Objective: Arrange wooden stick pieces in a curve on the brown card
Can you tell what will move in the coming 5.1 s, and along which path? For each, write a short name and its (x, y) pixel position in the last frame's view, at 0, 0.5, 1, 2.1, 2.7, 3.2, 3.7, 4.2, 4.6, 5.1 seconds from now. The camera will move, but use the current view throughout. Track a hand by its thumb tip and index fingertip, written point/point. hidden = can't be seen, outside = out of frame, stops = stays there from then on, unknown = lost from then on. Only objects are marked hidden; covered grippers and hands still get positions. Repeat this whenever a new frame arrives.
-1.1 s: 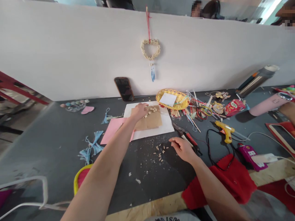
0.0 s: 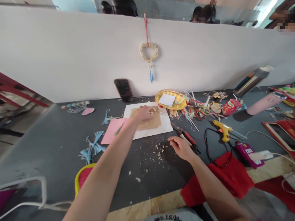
left hand: (153, 115)/(152, 112) (152, 110)/(152, 109) (141, 121)/(143, 119) (148, 147)/(153, 138) (111, 169)/(117, 156) (118, 163)/(125, 151) (143, 138)/(147, 132) (141, 137)/(147, 133) stops
right hand: (172, 142)/(168, 142) (172, 142)/(168, 142) (181, 135)/(178, 132) (172, 146)/(168, 144) (172, 144)/(168, 142) (169, 147)/(165, 147) (167, 147)/(165, 149) (166, 147)/(165, 148) (167, 147)/(164, 146) (164, 150)/(161, 148)

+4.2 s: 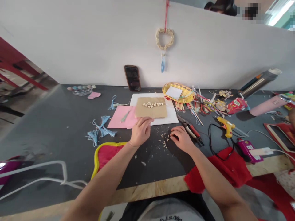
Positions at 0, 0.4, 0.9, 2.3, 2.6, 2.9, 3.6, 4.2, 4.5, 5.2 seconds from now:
brown card: (151, 107) (151, 107) (151, 107) (151, 107) (151, 107) (151, 107) (150, 110) (153, 115) stops
left hand: (149, 124)/(155, 121) (149, 125)/(155, 124) (148, 125)/(154, 123) (153, 127)/(155, 121) (153, 127)/(155, 121) (153, 127)/(155, 121) (153, 127)/(155, 122) (155, 129)/(158, 127) (153, 129)/(157, 125) (153, 129)/(157, 124)
right hand: (172, 137)/(170, 138) (172, 137)/(170, 136) (170, 138)/(167, 137) (153, 102)/(152, 103) (153, 102)/(151, 103) (158, 104)/(155, 103) (157, 105)/(156, 103) (162, 118)/(158, 109) (164, 118)/(160, 110) (160, 109)/(159, 108)

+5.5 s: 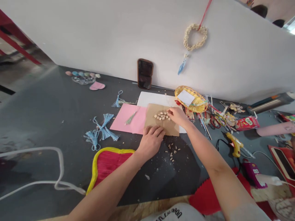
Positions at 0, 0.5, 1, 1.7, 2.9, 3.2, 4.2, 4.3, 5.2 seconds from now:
right hand: (168, 114)/(167, 113) (170, 120)/(170, 118) (171, 113)/(170, 113) (171, 114)/(170, 114) (165, 113)/(165, 113) (166, 112)/(165, 113) (167, 112)/(166, 112) (169, 111)/(166, 111) (170, 112)/(169, 113)

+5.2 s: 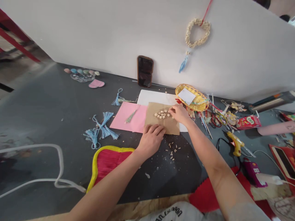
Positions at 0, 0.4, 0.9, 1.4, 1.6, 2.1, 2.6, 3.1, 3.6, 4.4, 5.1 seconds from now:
right hand: (171, 111)/(169, 112) (169, 110)/(169, 112) (172, 113)/(172, 113) (171, 112)/(170, 112) (174, 112)/(173, 112) (175, 114)/(173, 113) (173, 114)/(173, 113) (176, 113)/(174, 112) (177, 116)/(176, 116) (174, 115)/(174, 115) (169, 116)/(168, 115)

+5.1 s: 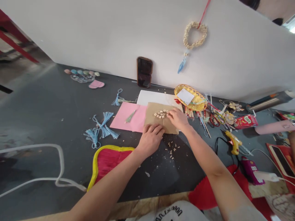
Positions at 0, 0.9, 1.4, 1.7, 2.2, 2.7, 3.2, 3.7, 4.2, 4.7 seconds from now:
small wooden stick piece: (163, 117) (163, 117) (163, 117) (164, 116) (165, 117) (175, 119) stops
right hand: (168, 115)/(167, 115) (175, 117)/(174, 115) (164, 118)/(165, 117) (166, 117)/(166, 117) (165, 119)/(165, 118) (176, 121)/(175, 118) (176, 120)/(174, 119) (179, 118)/(177, 116) (175, 117)/(175, 116) (176, 118)/(175, 116)

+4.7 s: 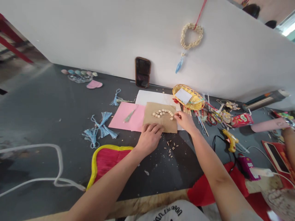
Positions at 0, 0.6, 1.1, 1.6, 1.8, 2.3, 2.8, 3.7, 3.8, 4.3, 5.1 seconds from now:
right hand: (175, 117)/(173, 116) (173, 118)/(173, 118) (173, 119)/(173, 117) (166, 115)/(165, 112) (164, 114)/(163, 113) (175, 120)/(174, 119) (173, 121)/(172, 119) (162, 113)/(160, 112) (162, 112)/(161, 112) (178, 117)/(175, 115) (177, 122)/(173, 120)

